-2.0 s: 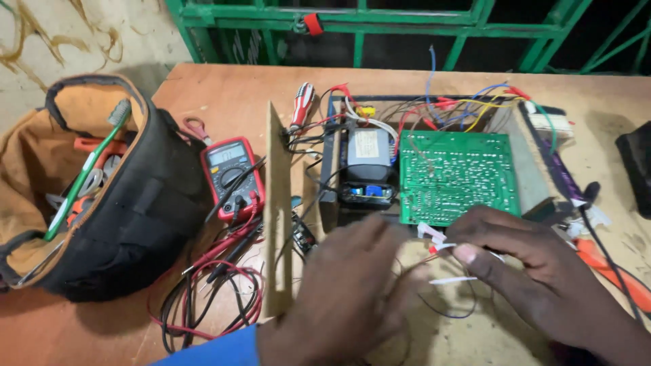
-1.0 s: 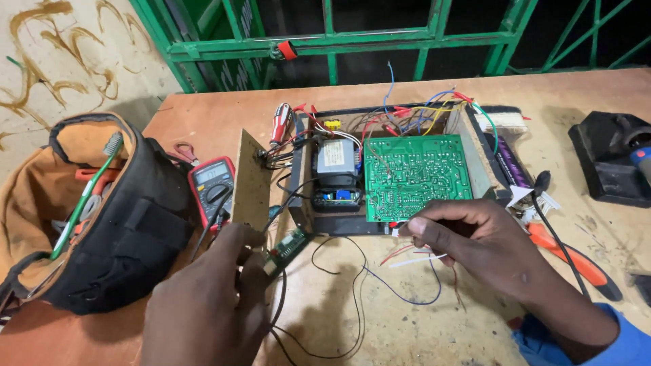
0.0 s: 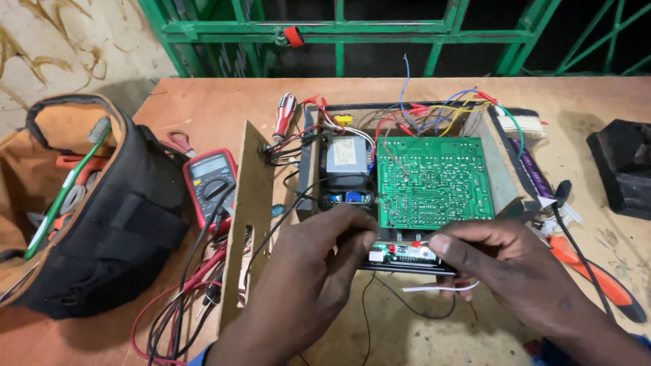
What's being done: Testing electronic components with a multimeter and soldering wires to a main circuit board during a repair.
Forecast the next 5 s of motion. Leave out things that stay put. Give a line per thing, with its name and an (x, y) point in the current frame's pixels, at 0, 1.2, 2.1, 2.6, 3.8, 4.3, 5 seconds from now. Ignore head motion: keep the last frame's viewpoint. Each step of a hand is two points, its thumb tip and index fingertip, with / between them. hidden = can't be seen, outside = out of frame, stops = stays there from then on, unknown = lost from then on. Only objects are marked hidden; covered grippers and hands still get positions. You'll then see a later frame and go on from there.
small black audio module with green circuit board: (405, 257) (367, 272) (356, 273) (360, 258) (396, 296) (367, 255) (369, 270)
white and pink connector cables: (442, 285) (424, 266) (463, 280) (459, 294) (462, 303) (445, 265) (455, 267)
left hand: (372, 236)/(377, 241) (374, 247)/(373, 213) (390, 273)/(392, 227) (402, 289)/(390, 243) (414, 307)/(414, 280) (370, 252)/(359, 218) (374, 249)/(371, 222)
right hand: (434, 244)/(427, 271) (437, 267)/(421, 253) (422, 277)/(413, 256) (424, 278)/(427, 277) (429, 279)/(429, 287) (424, 285)/(419, 259) (427, 281)/(420, 269)

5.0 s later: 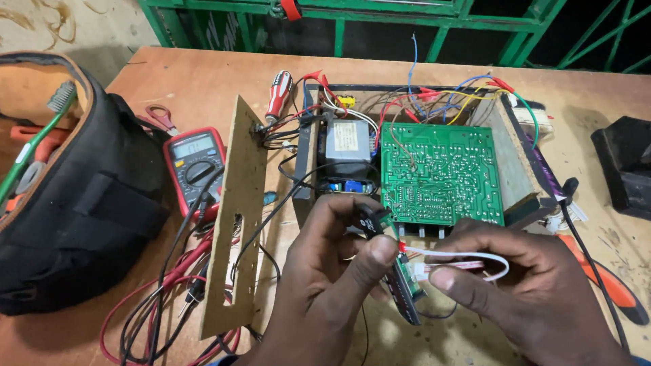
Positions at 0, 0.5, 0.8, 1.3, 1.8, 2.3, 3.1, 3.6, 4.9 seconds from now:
small black audio module with green circuit board: (397, 269) (400, 258) (403, 258) (394, 256) (402, 248) (418, 260) (599, 160) (581, 194) (588, 196)
white and pink connector cables: (466, 262) (470, 276) (469, 283) (471, 283) (463, 278) (441, 252) outside (626, 182) (623, 190)
left hand: (388, 243)/(381, 212) (414, 272)/(398, 224) (415, 272)/(401, 232) (411, 272)/(398, 225) (409, 267)/(395, 230) (398, 234)/(376, 228) (427, 279)/(425, 258) (370, 232)/(372, 229) (391, 276)/(387, 287)
right hand: (434, 277)/(427, 263) (425, 279)/(447, 287) (420, 280)/(441, 297) (425, 281)/(440, 291) (410, 279)/(422, 281) (405, 294)/(419, 230) (597, 163)/(618, 158) (581, 186)/(620, 175) (436, 266)/(424, 254)

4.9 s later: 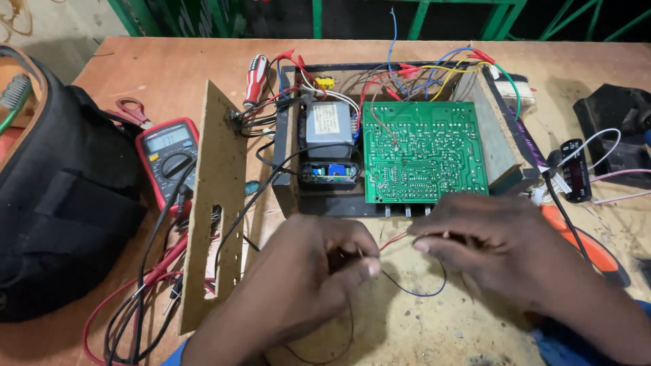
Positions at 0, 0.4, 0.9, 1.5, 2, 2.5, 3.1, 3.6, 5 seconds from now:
thin black wire: (351, 320) (375, 232) (366, 231) (408, 258) (404, 247) (411, 273) (393, 308) (385, 312) (317, 225)
left hand: (376, 265)/(372, 276) (335, 248)/(342, 248) (375, 277)/(351, 218) (401, 263)/(397, 282) (391, 252)/(392, 273) (400, 268)/(404, 273) (405, 263)/(400, 274) (403, 267)/(399, 279) (401, 274)/(392, 291)
right hand: (421, 251)/(409, 240) (451, 224)/(445, 228) (436, 246)/(420, 242) (446, 235)/(424, 235) (447, 261)/(431, 232) (423, 268)/(417, 260) (422, 270)/(416, 253) (416, 271)/(409, 265) (512, 215)/(505, 226)

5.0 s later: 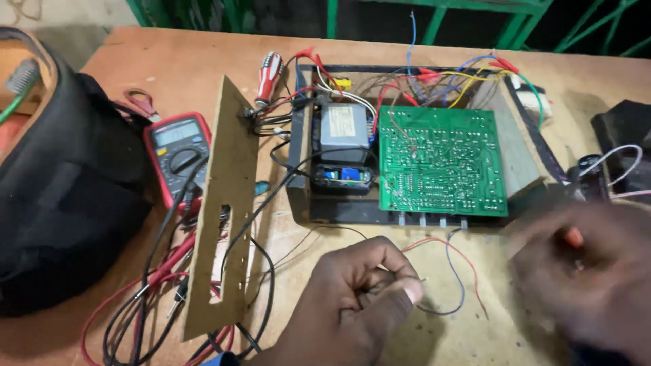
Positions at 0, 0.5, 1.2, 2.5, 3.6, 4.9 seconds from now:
thin black wire: (331, 227) (333, 214) (441, 262) (446, 252) (372, 286) (357, 342)
left hand: (417, 280)/(407, 298) (424, 279)/(412, 294) (422, 272)/(407, 294) (277, 200)/(253, 225) (316, 364)/outside (240, 217)/(230, 227)
right hand: (533, 221)/(524, 232) (442, 289)/(427, 273) (488, 246)/(489, 257) (460, 250)/(465, 258) (395, 255)/(399, 263) (399, 300)/(404, 311)

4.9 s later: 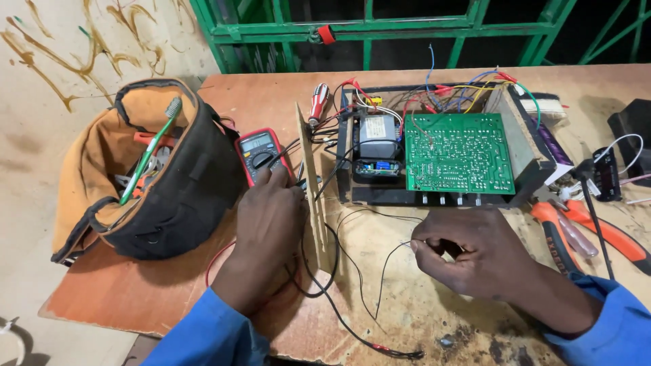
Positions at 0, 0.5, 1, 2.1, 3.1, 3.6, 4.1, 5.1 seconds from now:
thin black wire: (384, 272) (382, 269) (380, 273) (383, 267) (397, 285) (397, 273) (449, 279) (492, 263)
bundle of silver solder wire: hidden hidden hidden (233, 133) (351, 180) (424, 209) (455, 193) (565, 202)
slotted wooden panel: (312, 188) (312, 188) (312, 188) (312, 188) (312, 188) (323, 167) (318, 188) (316, 157)
black multimeter probe with lead: (242, 260) (242, 260) (242, 260) (242, 260) (242, 260) (242, 260) (234, 242) (219, 206)
black power cord with red-taped end: (328, 293) (328, 293) (328, 293) (328, 293) (328, 293) (381, 276) (379, 259) (362, 292)
left hand: (300, 201)/(292, 208) (300, 203)/(298, 204) (270, 197)/(267, 188) (223, 123)/(225, 133) (386, 195)/(403, 200) (377, 211)/(397, 198) (325, 175)/(340, 167) (159, 141)/(154, 120)
right hand: (414, 243)/(418, 252) (415, 243)/(419, 252) (414, 244)/(419, 253) (414, 239)/(420, 248) (412, 264)/(408, 265) (433, 223)/(421, 225) (493, 193)/(482, 201) (600, 169)/(590, 188)

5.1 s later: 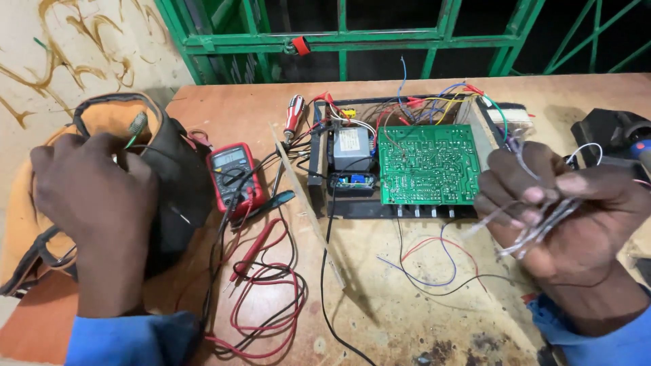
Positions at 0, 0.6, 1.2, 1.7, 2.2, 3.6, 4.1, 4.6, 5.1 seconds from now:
thin black wire: (468, 282) (457, 296) (444, 304) (463, 287) (448, 286) (440, 279) (438, 297) (414, 279) (391, 256)
bundle of silver solder wire: (534, 219) (443, 226) (403, 238) (362, 189) (345, 179) (304, 191) (318, 217) (331, 241) (344, 263)
black multimeter probe with lead: (193, 226) (215, 242) stops
left hand: (124, 162)/(119, 140) (327, 262)/(335, 249) (383, 253)/(377, 233) (352, 194)/(358, 207) (340, 180)/(351, 158) (309, 211)/(323, 195) (343, 197)/(313, 149) (371, 255)/(376, 252) (401, 259)/(399, 269)
right hand: (565, 186)/(557, 205) (468, 212)/(470, 226) (414, 241)/(414, 253) (453, 215)/(451, 223) (461, 205)/(455, 206) (440, 217)/(436, 223) (415, 236)/(425, 246) (394, 250)/(395, 256) (399, 231)/(396, 228)

